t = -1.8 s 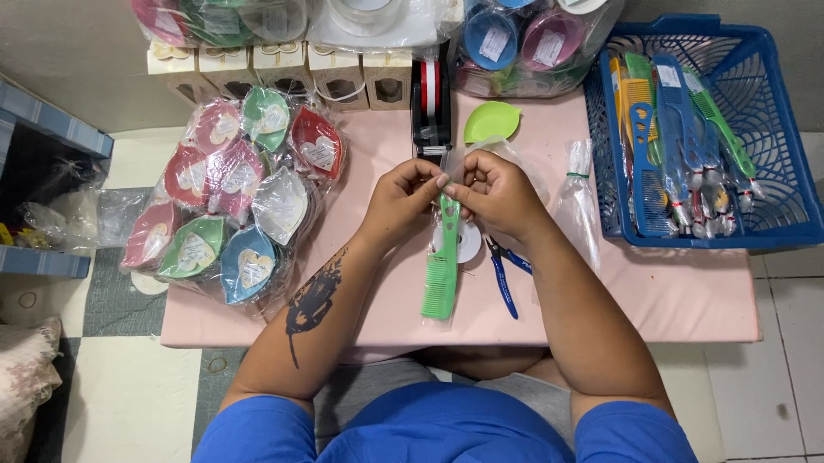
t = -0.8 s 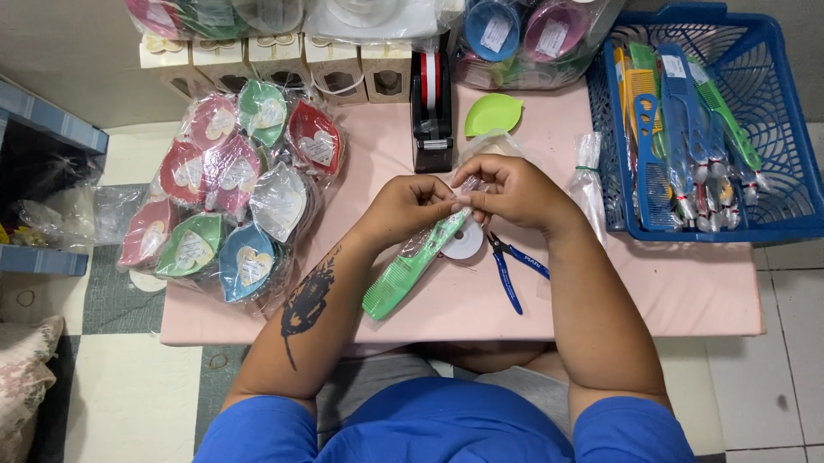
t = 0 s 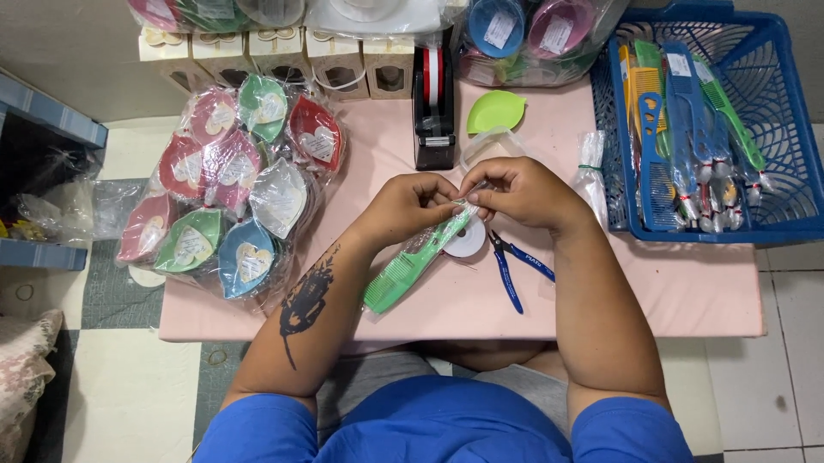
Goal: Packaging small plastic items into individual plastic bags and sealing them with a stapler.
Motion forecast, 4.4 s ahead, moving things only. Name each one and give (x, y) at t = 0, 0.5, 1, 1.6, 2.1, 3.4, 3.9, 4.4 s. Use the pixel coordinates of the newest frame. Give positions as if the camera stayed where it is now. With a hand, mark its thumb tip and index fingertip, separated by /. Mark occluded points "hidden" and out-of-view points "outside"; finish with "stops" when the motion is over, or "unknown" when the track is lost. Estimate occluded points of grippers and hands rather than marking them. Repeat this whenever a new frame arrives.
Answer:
left hand: (458, 213)/(460, 201) (462, 209)/(464, 194) (467, 217)/(468, 204) (461, 212)/(463, 200) (461, 210)/(462, 198) (464, 212)/(461, 214) (470, 211)/(470, 217) (464, 220)/(466, 225)
right hand: (471, 198)/(460, 192) (483, 187)/(470, 190) (474, 221)/(470, 208) (470, 202)/(471, 197) (468, 197)/(465, 186) (467, 193)/(462, 197) (466, 215)/(455, 190) (460, 220)/(453, 215)

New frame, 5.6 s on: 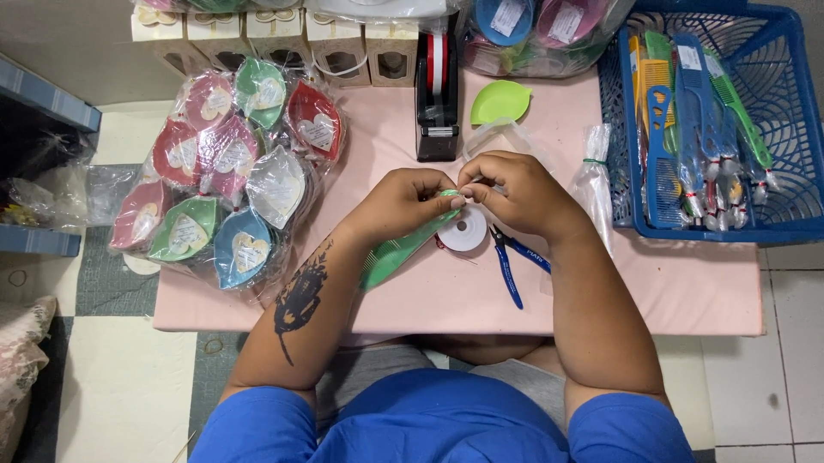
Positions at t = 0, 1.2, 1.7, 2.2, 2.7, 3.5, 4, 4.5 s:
green comb in clear plastic sleeve: (402, 250) (417, 264) (406, 253) (395, 253) (395, 252) (394, 259) (391, 276) (391, 276)
blue-handled cutting pliers: (512, 257) (512, 257) (512, 257) (512, 257) (512, 257) (512, 257) (499, 242) (519, 265)
left hand: (461, 202)/(462, 202) (459, 216)/(459, 207) (455, 206)/(453, 207) (453, 196)/(453, 188) (451, 193)/(448, 192) (442, 194)/(444, 183) (479, 225)/(482, 218) (495, 250)/(496, 249)
right hand: (463, 184)/(459, 187) (465, 190)/(464, 186) (457, 189)/(454, 187) (460, 185)/(458, 180) (464, 178)/(457, 176) (505, 223)/(498, 216) (481, 261)/(481, 258) (509, 243)/(509, 243)

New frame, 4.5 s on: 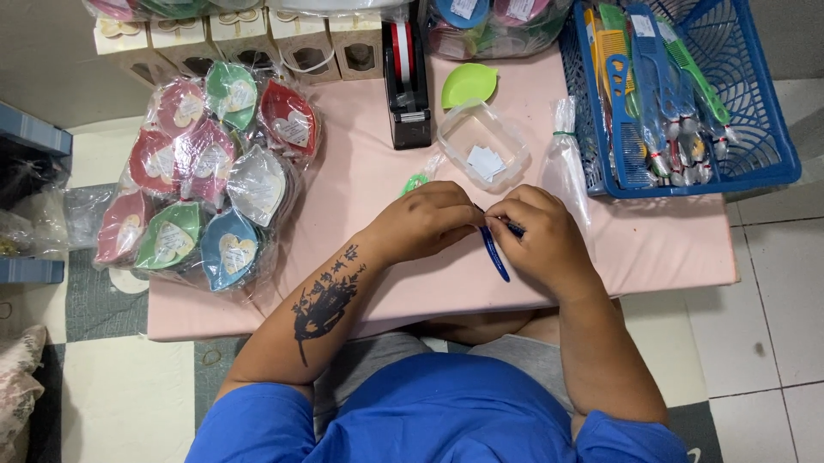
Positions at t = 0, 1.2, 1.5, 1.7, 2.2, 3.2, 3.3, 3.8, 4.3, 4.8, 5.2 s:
blue-handled cutting pliers: (500, 237) (511, 225) (525, 222) (515, 226) (504, 215) (503, 214) stops
left hand: (476, 225)/(476, 224) (462, 213)/(469, 191) (463, 212)/(470, 189) (464, 213)/(471, 190) (465, 219)/(473, 194) (465, 223)/(474, 199) (465, 223)/(474, 199) (465, 224)/(474, 201) (464, 221)/(475, 201) (467, 224)/(477, 203) (471, 226)/(477, 203)
right hand: (489, 218)/(489, 218) (513, 253)/(521, 218) (537, 243)/(524, 202) (521, 233)/(507, 207) (494, 224)/(499, 198) (498, 217)/(499, 199) (499, 217)/(500, 200) (494, 216)/(506, 205) stops

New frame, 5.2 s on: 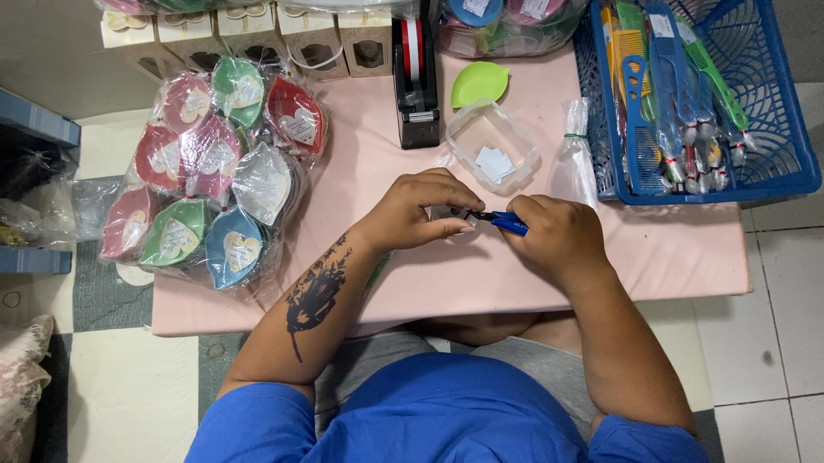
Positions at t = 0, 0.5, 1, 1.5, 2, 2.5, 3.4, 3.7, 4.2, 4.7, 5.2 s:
blue-handled cutting pliers: (505, 221) (502, 223) (502, 223) (501, 222) (506, 220) (503, 222) (500, 223) (502, 217) (495, 218) (492, 215) (488, 210)
left hand: (477, 230)/(484, 207) (471, 203)/(478, 205) (468, 207)/(477, 212) (467, 205)/(475, 214) (465, 197)/(470, 207) (469, 209)/(477, 213) (472, 208)/(474, 208) (474, 217)/(476, 190) (477, 222)/(471, 210) (474, 217)/(467, 211) (475, 216)/(466, 212)
right hand: (501, 220)/(515, 213) (497, 222)/(514, 217) (497, 220)/(514, 220) (496, 220)/(512, 218) (502, 219)/(514, 212) (497, 222)/(513, 215) (494, 221)/(509, 216) (499, 215)/(513, 208) (489, 220)/(507, 207) (476, 230)/(493, 200) (483, 225)/(493, 206)

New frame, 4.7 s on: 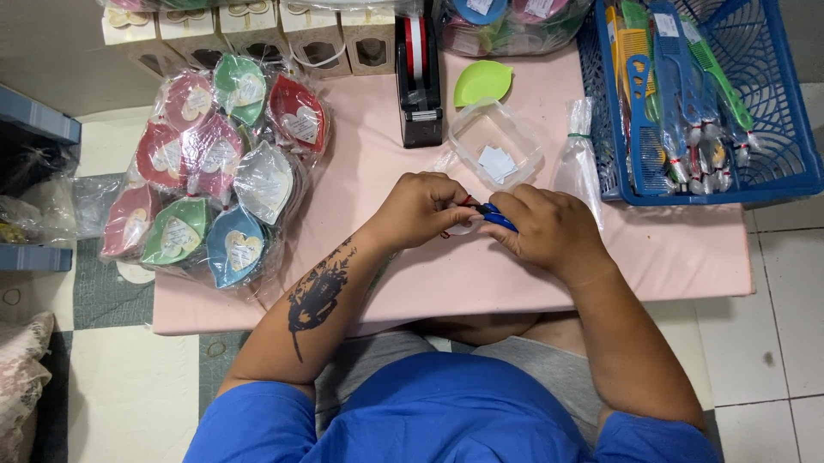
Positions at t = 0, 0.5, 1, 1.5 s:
right hand: (480, 229)/(497, 199) (486, 225)/(496, 206) (491, 213)/(506, 208) (492, 212)/(509, 207)

